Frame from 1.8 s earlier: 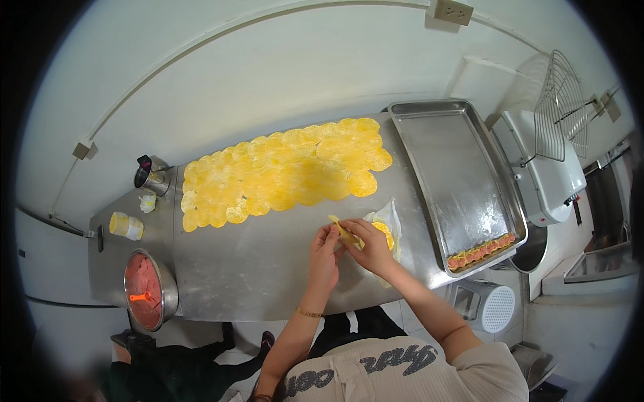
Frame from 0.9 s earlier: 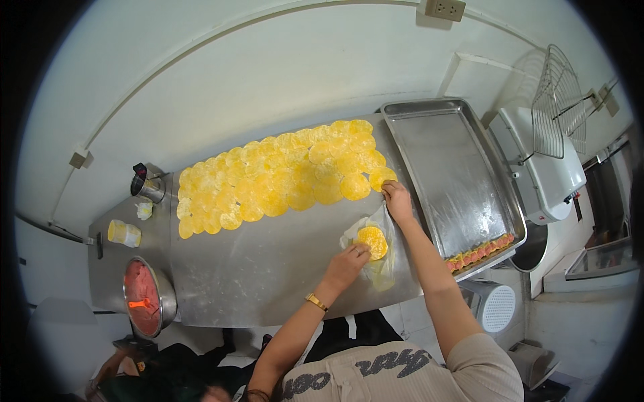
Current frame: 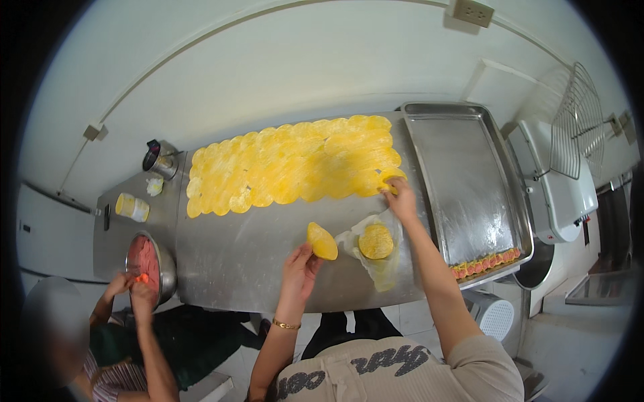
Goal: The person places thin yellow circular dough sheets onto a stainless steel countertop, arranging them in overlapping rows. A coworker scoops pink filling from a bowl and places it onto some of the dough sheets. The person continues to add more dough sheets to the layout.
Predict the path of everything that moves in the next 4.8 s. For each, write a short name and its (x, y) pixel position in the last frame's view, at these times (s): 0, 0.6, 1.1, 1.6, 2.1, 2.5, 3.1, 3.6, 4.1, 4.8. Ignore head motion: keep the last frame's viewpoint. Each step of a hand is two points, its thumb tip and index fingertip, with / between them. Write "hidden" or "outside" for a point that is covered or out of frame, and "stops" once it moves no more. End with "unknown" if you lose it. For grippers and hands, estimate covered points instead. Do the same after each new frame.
small stack of yellow dough sheets: (322, 241) (307, 248) (254, 284) (241, 309) (237, 307) (216, 290) (214, 276) (214, 297) (218, 292) (215, 270)
round yellow dough sheet: hidden hidden (265, 241) (202, 219) (201, 222) (194, 225) stops
round yellow dough sheet: hidden hidden hidden hidden hidden hidden (219, 252) (216, 220) (216, 219) (208, 222)
left hand: (307, 244)/(312, 242) (299, 252)/(303, 249) (243, 290)/(248, 281) (233, 315)/(237, 308) (229, 312)/(234, 308) (209, 294)/(213, 288) (205, 287)/(209, 277) (206, 302)/(210, 295) (209, 297)/(213, 290) (214, 274)/(218, 268)
right hand: (384, 188)/(387, 183) (314, 246)/(312, 241) (271, 233)/(267, 229) (213, 225)/(209, 211) (211, 240)/(205, 229) (210, 284)/(209, 277) (220, 237)/(217, 239) (221, 222)/(218, 210) (224, 229)/(219, 220) (217, 272)/(217, 268)

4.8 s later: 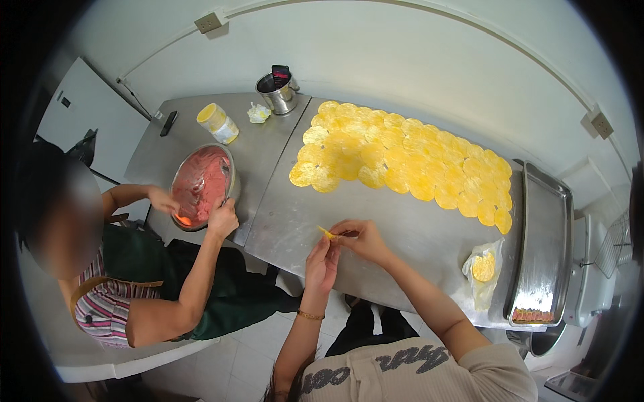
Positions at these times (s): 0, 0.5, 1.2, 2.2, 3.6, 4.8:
small stack of yellow dough sheets: (328, 234) (317, 237) (332, 250) (375, 178) hidden hidden
left hand: (323, 238)/(329, 233) (308, 245)/(316, 238) (317, 252)/(326, 246) (318, 264)/(328, 265) (381, 275)/(386, 276) (479, 282)/(476, 271)
right hand: (334, 238)/(332, 233) (353, 180)/(347, 177) (350, 206)/(348, 195) (371, 199)/(370, 185) (454, 235)/(457, 225) (484, 279)/(481, 274)

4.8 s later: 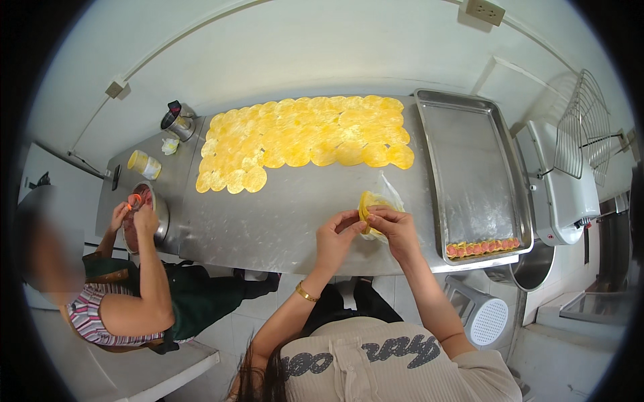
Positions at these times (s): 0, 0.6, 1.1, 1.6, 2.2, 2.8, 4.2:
small stack of yellow dough sheets: (365, 208) (339, 216) (281, 223) (248, 244) (263, 222) (252, 228) (282, 218)
round yellow dough sheet: hidden hidden (299, 209) (278, 176) stops
left hand: (364, 224)/(360, 213) (334, 224)/(332, 218) (271, 228)/(274, 227) (236, 248)/(242, 247) (257, 229)/(262, 227) (243, 232)/(249, 230) (276, 224)/(282, 223)
right hand: (371, 219)/(368, 215) (348, 218)/(345, 218) (307, 194)/(300, 194) (287, 179)/(287, 172) (268, 229)/(268, 226) (303, 164)/(296, 163) (289, 227)/(288, 224)

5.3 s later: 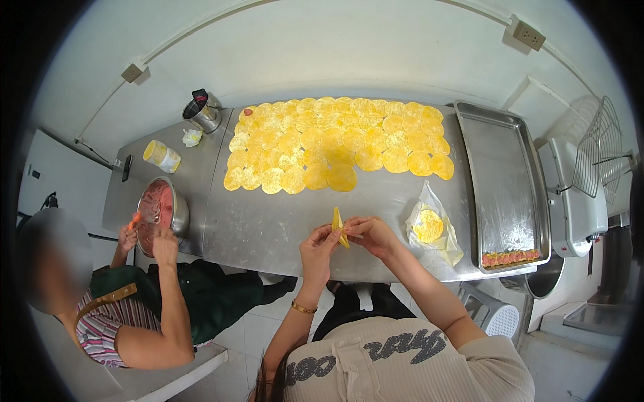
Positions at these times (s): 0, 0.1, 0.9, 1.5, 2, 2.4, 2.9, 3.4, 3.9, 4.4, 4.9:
small stack of yellow dough sheets: (340, 228) (341, 228) (318, 230) (330, 236) (361, 232) (368, 228) (347, 239) (361, 231) (378, 219) (372, 219) (368, 227)
round yellow dough sheet: hidden hidden (361, 187) (368, 178) stops
round yellow dough sheet: hidden hidden hidden hidden hidden (384, 219) (393, 183) stops
left hand: (336, 232)/(335, 226) (334, 231)/(334, 225) (310, 235)/(313, 228) (320, 240)/(322, 234) (353, 233)/(354, 228) (358, 231)/(359, 227) (339, 241)/(340, 239) (350, 233)/(354, 230) (369, 222)/(372, 220) (370, 220)/(369, 218) (356, 228)/(359, 225)
right hand: (349, 230)/(347, 227) (349, 227)/(347, 224) (373, 178)/(365, 176) (374, 193)/(374, 181) (405, 218)/(410, 204) (397, 210)/(392, 208) (395, 196)/(396, 184) (380, 210)/(384, 199) (387, 222)/(383, 219) (383, 217)/(379, 216) (429, 183)/(432, 175)

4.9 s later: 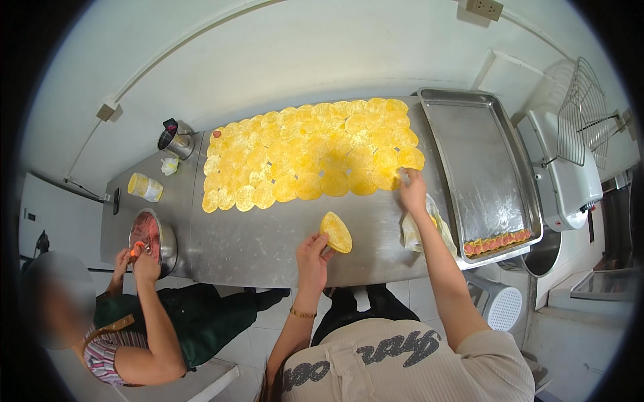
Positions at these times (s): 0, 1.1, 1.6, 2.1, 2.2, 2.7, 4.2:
small stack of yellow dough sheets: (336, 232) (350, 222) (341, 230) (342, 234) (342, 237) (334, 235) (238, 278)
round yellow dough sheet: hidden hidden (418, 186) (408, 178) stops
left hand: (323, 235)/(327, 232) (339, 224)/(341, 221) (329, 232)/(332, 230) (330, 237)/(334, 235) (331, 239)/(335, 236) (328, 239)/(332, 236) (232, 284)/(234, 280)
right hand: (400, 178)/(402, 169) (404, 173)/(396, 169) (429, 178)/(427, 177) (415, 190)/(415, 181) (409, 191)/(409, 181) (342, 238)/(341, 233) (228, 234)/(222, 225)

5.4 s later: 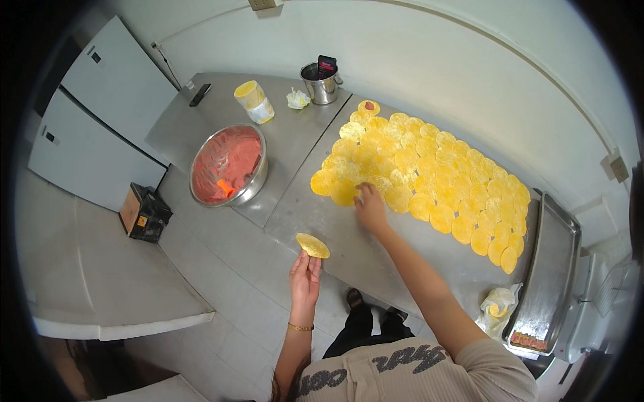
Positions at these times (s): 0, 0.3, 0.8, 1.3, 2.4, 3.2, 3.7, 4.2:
small stack of yellow dough sheets: (313, 245) (323, 246) (332, 238) (330, 233) (371, 243) (394, 219) stops
left hand: (302, 253)/(308, 247) (311, 252)/(317, 246) (328, 244)/(332, 240) (316, 243)/(323, 235) (351, 234)/(359, 232) (368, 249)/(367, 235) (361, 232)/(354, 212) (386, 241)/(382, 225)
right hand: (356, 197)/(358, 186) (352, 215)/(350, 204) (339, 238)/(338, 232) (374, 203)/(369, 200) (381, 233)/(377, 230) (395, 236)/(393, 227) (404, 238)/(407, 224) (501, 312)/(505, 305)

